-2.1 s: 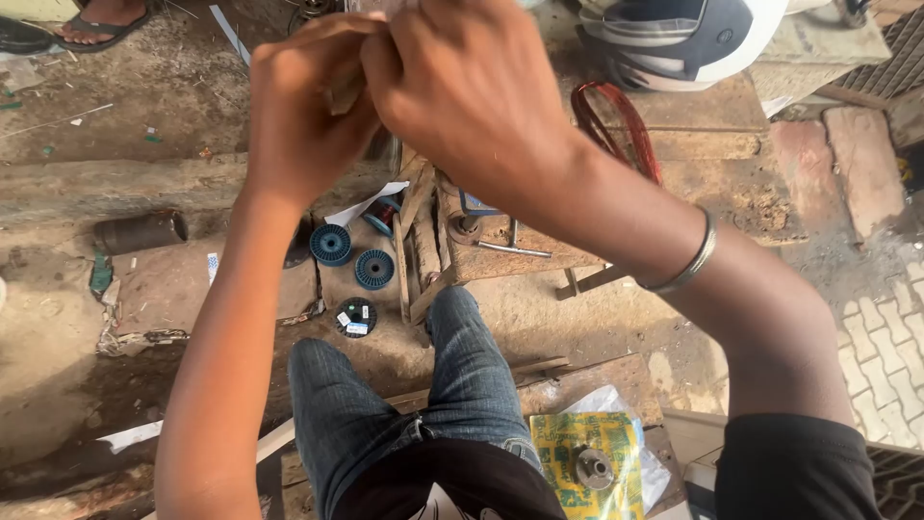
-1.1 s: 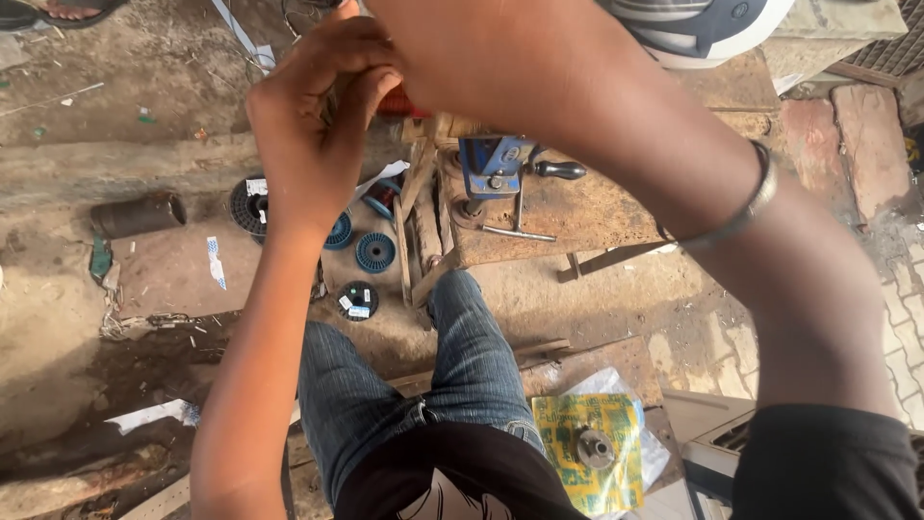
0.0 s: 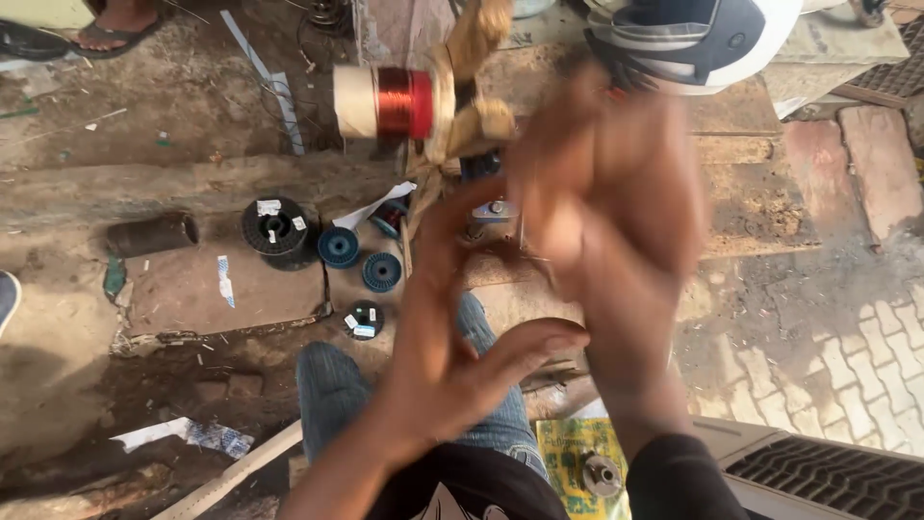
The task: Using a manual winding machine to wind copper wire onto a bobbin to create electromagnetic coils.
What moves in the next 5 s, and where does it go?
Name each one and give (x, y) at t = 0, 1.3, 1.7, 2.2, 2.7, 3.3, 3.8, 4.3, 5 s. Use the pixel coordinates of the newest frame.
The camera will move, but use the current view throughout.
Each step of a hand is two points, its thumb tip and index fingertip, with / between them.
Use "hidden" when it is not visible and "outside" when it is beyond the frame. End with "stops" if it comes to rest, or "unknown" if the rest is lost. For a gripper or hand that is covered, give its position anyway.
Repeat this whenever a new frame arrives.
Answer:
copper wire coil: (393, 108) (359, 104) (300, 210) (443, 321) (454, 301) (464, 308) (450, 310) (456, 337) (437, 317)
left hand: (443, 258)/(424, 192) outside/(365, 33) (255, 111)/(285, 158) (432, 270)/(430, 273) (446, 292)/(438, 284) (435, 280)/(465, 262) (444, 273)/(460, 242) (465, 293)/(473, 274) (426, 285)/(434, 291)
right hand: (556, 201)/(574, 183) (371, 186)/(347, 179) (378, 217)/(376, 210) (444, 278)/(460, 274) (457, 280)/(459, 283) (476, 244)/(472, 256) (443, 283)/(471, 263) (463, 289)/(487, 277) (449, 293)/(451, 297)

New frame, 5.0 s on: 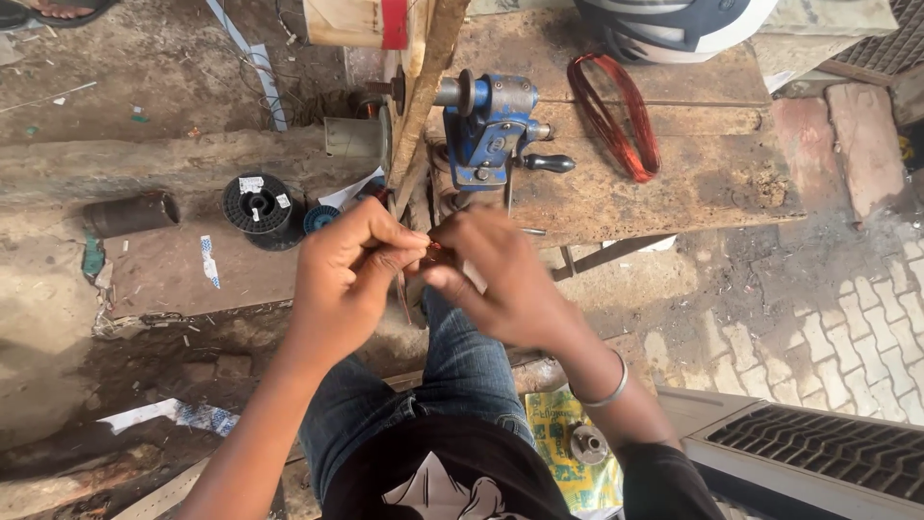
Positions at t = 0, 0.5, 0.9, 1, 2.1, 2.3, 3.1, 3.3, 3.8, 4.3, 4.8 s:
wooden winding frame with cream and red bobbins: (419, 69) (419, 69) (419, 69) (419, 69) (395, 117) (404, 116) (411, 110) (396, 102) (397, 120) (405, 116) (400, 106)
blue crank with black handle: (550, 163) (550, 163) (550, 163) (550, 163) (571, 194) (591, 151) (544, 121) (518, 171) (580, 193) (571, 51) (524, 158)
copper wire coil: (422, 272) (420, 268) (661, 113) (603, 106) stops
copper wire coil: hidden hidden hidden hidden hidden (372, 101) (376, 108) (375, 114) (379, 131) (386, 112) (359, 91)
left hand: (413, 246)/(421, 251) (285, 202)/(263, 140) (349, 70)/(258, 15) (345, 46)/outside (383, 309)/(397, 333) (390, 317)/(400, 344) (388, 310)/(400, 342) stops
right hand: (436, 254)/(439, 259) (510, 303)/(515, 308) (688, 169)/(689, 171) (668, 170)/(682, 174) (549, 183)/(576, 192) (578, 124)/(589, 131) (524, 124)/(523, 95) (510, 179)/(524, 169) (562, 174)/(570, 168) (539, 59)/(578, 6) (505, 175)/(522, 138)

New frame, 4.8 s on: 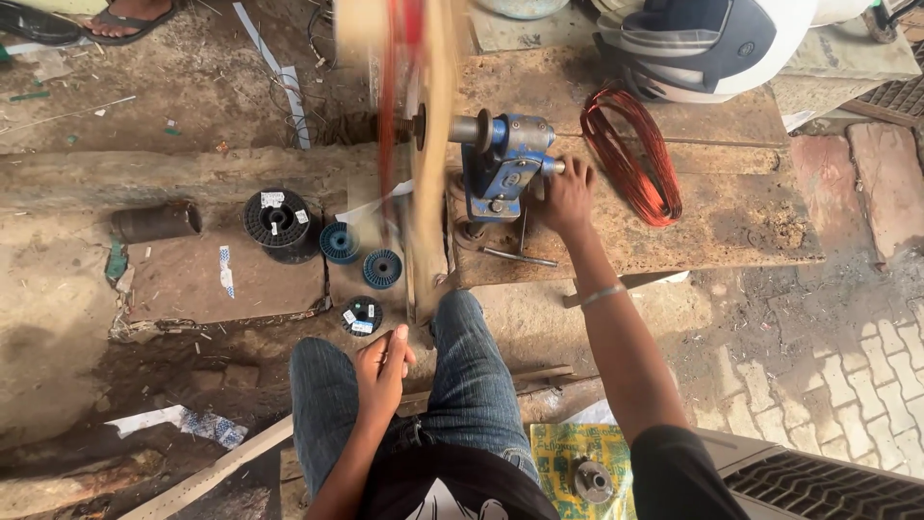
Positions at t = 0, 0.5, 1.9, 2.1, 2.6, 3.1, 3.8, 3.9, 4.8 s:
wooden winding frame with cream and red bobbins: (427, 133) (432, 139) (434, 146) (438, 145) (429, 124) (437, 136) (444, 138) (441, 141) (437, 156)
blue crank with black handle: (546, 188) (601, 250) (588, 256) (628, 213) (575, 95) (554, 242) (612, 101) (597, 93) (612, 240)
copper wire coil: (387, 116) (406, 127) (386, 133) (400, 122) (407, 104) (393, 116) (398, 113) (395, 133) (408, 136)
right hand: (524, 201)/(543, 165) (578, 221)/(589, 222) (572, 233)/(576, 229) (606, 173)/(609, 178) (575, 124)/(575, 75) (533, 228)/(548, 213) (589, 96)/(615, 55) (573, 103)/(604, 31) (595, 207)/(600, 199)

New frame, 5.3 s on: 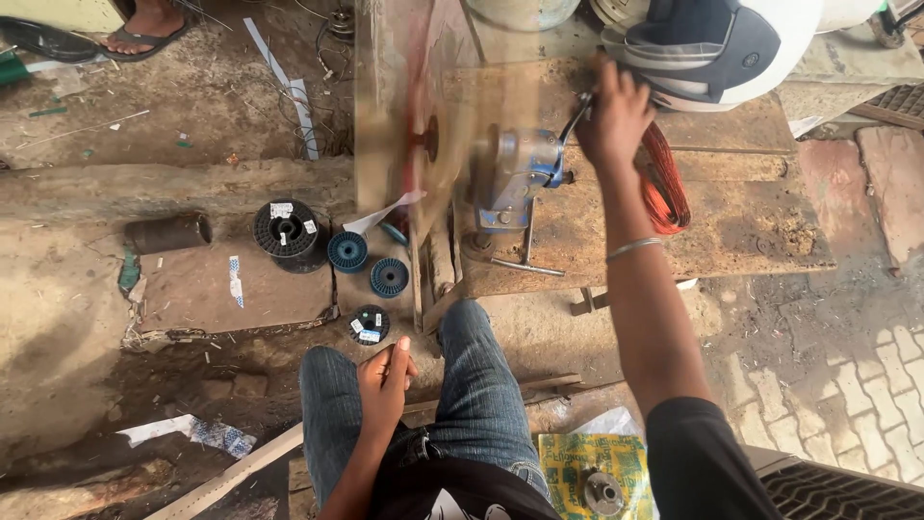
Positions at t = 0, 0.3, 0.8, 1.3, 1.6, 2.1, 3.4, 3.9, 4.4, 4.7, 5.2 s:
blue crank with black handle: (591, 101) (565, 177) (600, 243) (601, 98) (565, 161) (580, 251) (569, 244) (625, 141) (571, 159) (557, 242) (628, 175)
copper wire coil: (413, 130) (401, 125) (406, 138) (409, 108) (395, 143) (398, 114) (399, 141) (405, 121) (403, 146) (411, 142) (403, 145)
right hand: (567, 106)/(603, 63) (536, 182)/(550, 156) (584, 234)/(595, 231) (617, 103)/(612, 59) (554, 163)/(559, 122) (572, 237)/(580, 234) (556, 239)/(568, 238) (609, 122)/(612, 109) (552, 166)/(561, 126) (530, 242)/(553, 212) (611, 143)/(628, 130)

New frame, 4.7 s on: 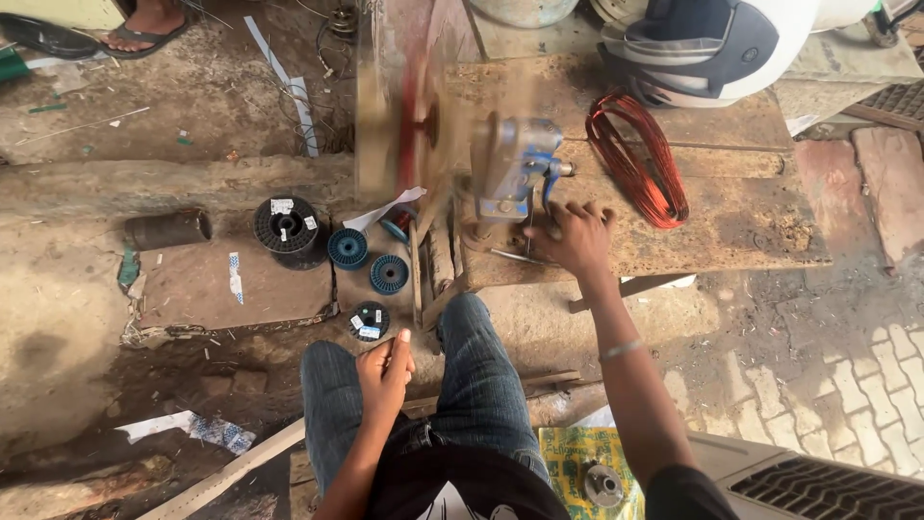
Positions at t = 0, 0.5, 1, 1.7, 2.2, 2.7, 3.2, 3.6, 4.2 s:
wooden winding frame with cream and red bobbins: (436, 137) (445, 142) (439, 147) (449, 156) (447, 151) (449, 153) (440, 145) (460, 94) (462, 107)
blue crank with black handle: (553, 231) (621, 161) (566, 123) (612, 224) (583, 98) (556, 191) (561, 198) (573, 214) (573, 214)
copper wire coil: (409, 130) (401, 132) (405, 143) (413, 148) (406, 121) (403, 136) (398, 142) (410, 103) (408, 113)
left hand: (406, 335)/(411, 367) (407, 338)/(411, 371) (410, 331)/(415, 362) (410, 339)/(415, 371) (401, 325)/(419, 359) (405, 283)/(404, 321) (399, 299)/(408, 336) (388, 247)/(355, 204) (408, 143)/(439, 70)
right hand: (526, 232)/(549, 202) (604, 131)/(621, 118) (566, 142)/(562, 98) (598, 207)/(610, 210) (563, 113)/(580, 50) (532, 205)/(550, 191) (519, 203)/(532, 172) (521, 113)/(506, 63) (502, 97)/(492, 80)

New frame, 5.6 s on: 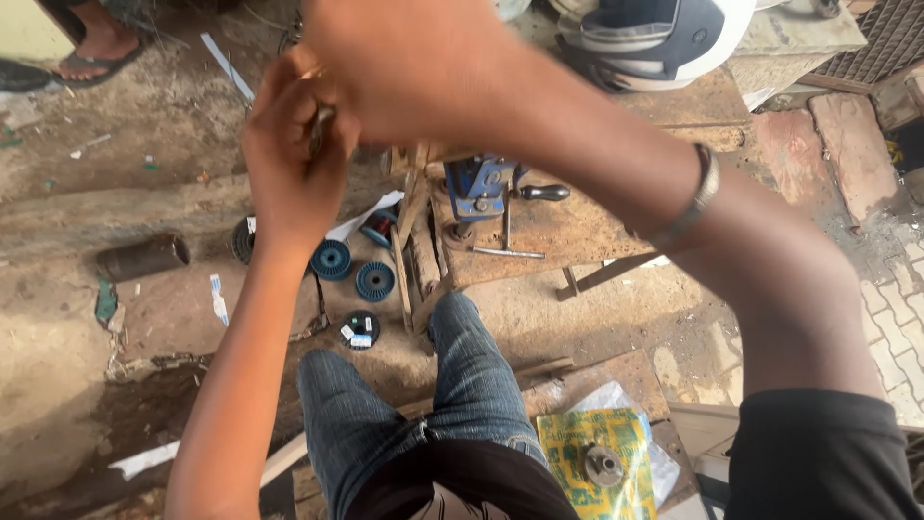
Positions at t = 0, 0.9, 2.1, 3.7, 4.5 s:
wooden winding frame with cream and red bobbins: (419, 152) (413, 153) (420, 92) (436, 102) (436, 102)
copper wire coil: hidden (361, 125) (364, 88) (312, 111) (395, 305)
left hand: (332, 113)/(349, 117) (408, 160)/(402, 168) (345, 63)/(362, 78) outside/(309, 14) (381, 226)/(378, 275)
right hand: (377, 87)/(369, 70) (533, 231)/(544, 197) (474, 67)/(467, 73) (356, 189)/(326, 189) (408, 270)/(399, 277)

